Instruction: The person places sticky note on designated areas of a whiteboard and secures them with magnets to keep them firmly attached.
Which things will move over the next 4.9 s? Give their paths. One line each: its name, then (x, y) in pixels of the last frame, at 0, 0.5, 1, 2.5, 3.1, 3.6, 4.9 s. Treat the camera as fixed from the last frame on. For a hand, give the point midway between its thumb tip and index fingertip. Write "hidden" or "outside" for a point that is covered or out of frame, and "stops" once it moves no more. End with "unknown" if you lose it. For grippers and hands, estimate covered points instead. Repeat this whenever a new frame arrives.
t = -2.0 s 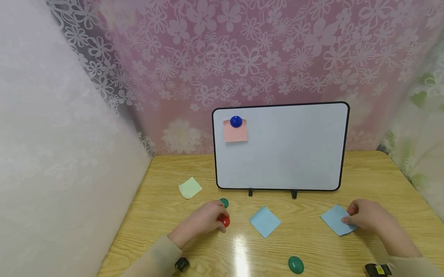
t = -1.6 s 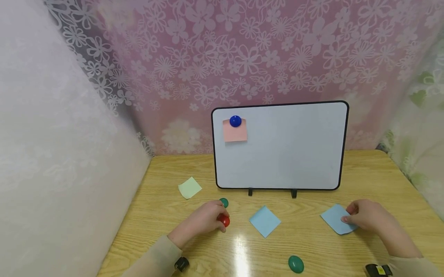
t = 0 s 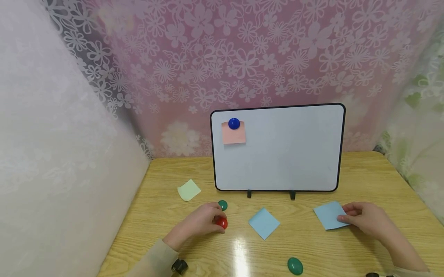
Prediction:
red round magnet: (222, 223) (222, 221) (221, 221) (227, 206) (235, 201) (240, 200) (265, 186)
blue sticky note: (332, 215) (328, 211) (327, 208) (311, 194) (299, 187) (289, 182) (275, 163)
left hand: (230, 225) (230, 223) (230, 223) (235, 209) (243, 204) (248, 204) (272, 190)
right hand: (344, 212) (341, 207) (341, 207) (324, 195) (312, 188) (302, 182) (288, 164)

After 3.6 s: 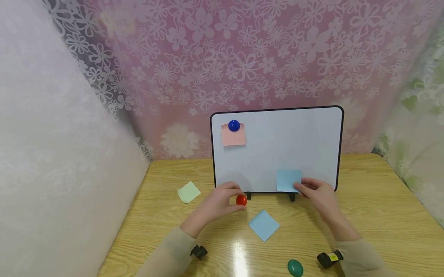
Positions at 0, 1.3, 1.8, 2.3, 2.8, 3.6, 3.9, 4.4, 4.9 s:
red round magnet: (241, 200) (265, 186) (267, 169) (269, 159) (274, 154) stops
blue sticky note: (289, 181) (275, 163) stops
left hand: (249, 203) (273, 189) (275, 171) (276, 161) (280, 155) (278, 152) stops
right hand: (301, 181) (287, 164) (286, 162) (286, 161) (286, 160) (286, 160) (287, 160) (287, 160) (293, 167)

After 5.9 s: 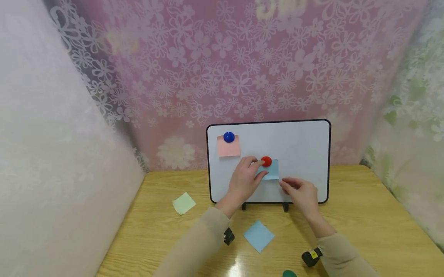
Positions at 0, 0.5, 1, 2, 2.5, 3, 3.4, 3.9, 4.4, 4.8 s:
left hand: (270, 168) (261, 178) (250, 197) (237, 201) (230, 204) (225, 207) (221, 209) (221, 213) stops
right hand: (285, 181) (282, 185) (279, 195) (277, 206) (279, 211) (282, 218) (284, 221) (278, 225) (267, 219) (263, 218)

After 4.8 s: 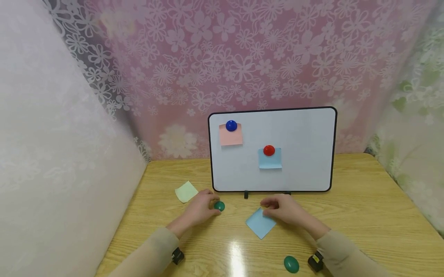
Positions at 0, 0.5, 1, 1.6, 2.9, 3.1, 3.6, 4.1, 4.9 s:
blue sticky note: (261, 223) (261, 223) (262, 223) (262, 223) (255, 219) (255, 216) (261, 211) (262, 212) (270, 204)
right hand: (266, 208) (266, 210) (266, 210) (266, 211) (265, 209) (267, 206) (272, 202) (271, 200) (281, 196)

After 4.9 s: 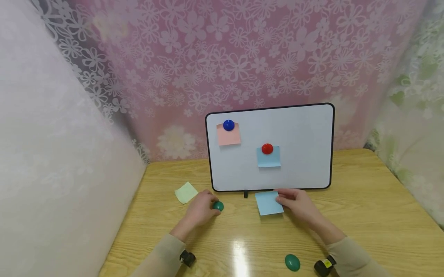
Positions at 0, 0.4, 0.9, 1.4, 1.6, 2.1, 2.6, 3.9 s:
blue sticky note: (269, 203) (277, 199) (286, 196) (295, 191) (298, 187) (303, 179) (306, 177) (309, 177)
green round magnet: (219, 206) (220, 205) (222, 201) (231, 200) (237, 197) (262, 188) (282, 183) (300, 177)
left hand: (225, 207) (226, 205) (229, 201) (238, 201) (244, 198) (268, 190) (287, 185) (304, 178)
right hand: (281, 195) (289, 193) (297, 189) (307, 185) (311, 182) (316, 172) (319, 170) (323, 170)

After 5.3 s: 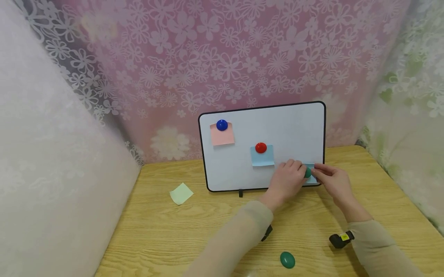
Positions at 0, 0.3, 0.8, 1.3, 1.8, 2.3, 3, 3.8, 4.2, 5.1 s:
left hand: (309, 174) (311, 171) (307, 167) (303, 165) (304, 165) (305, 165) (306, 166) (305, 166) (308, 167) (311, 178)
right hand: (317, 167) (318, 167) (319, 167) (319, 167) (319, 167) (320, 168) (321, 168) (321, 169) (324, 168) (319, 177)

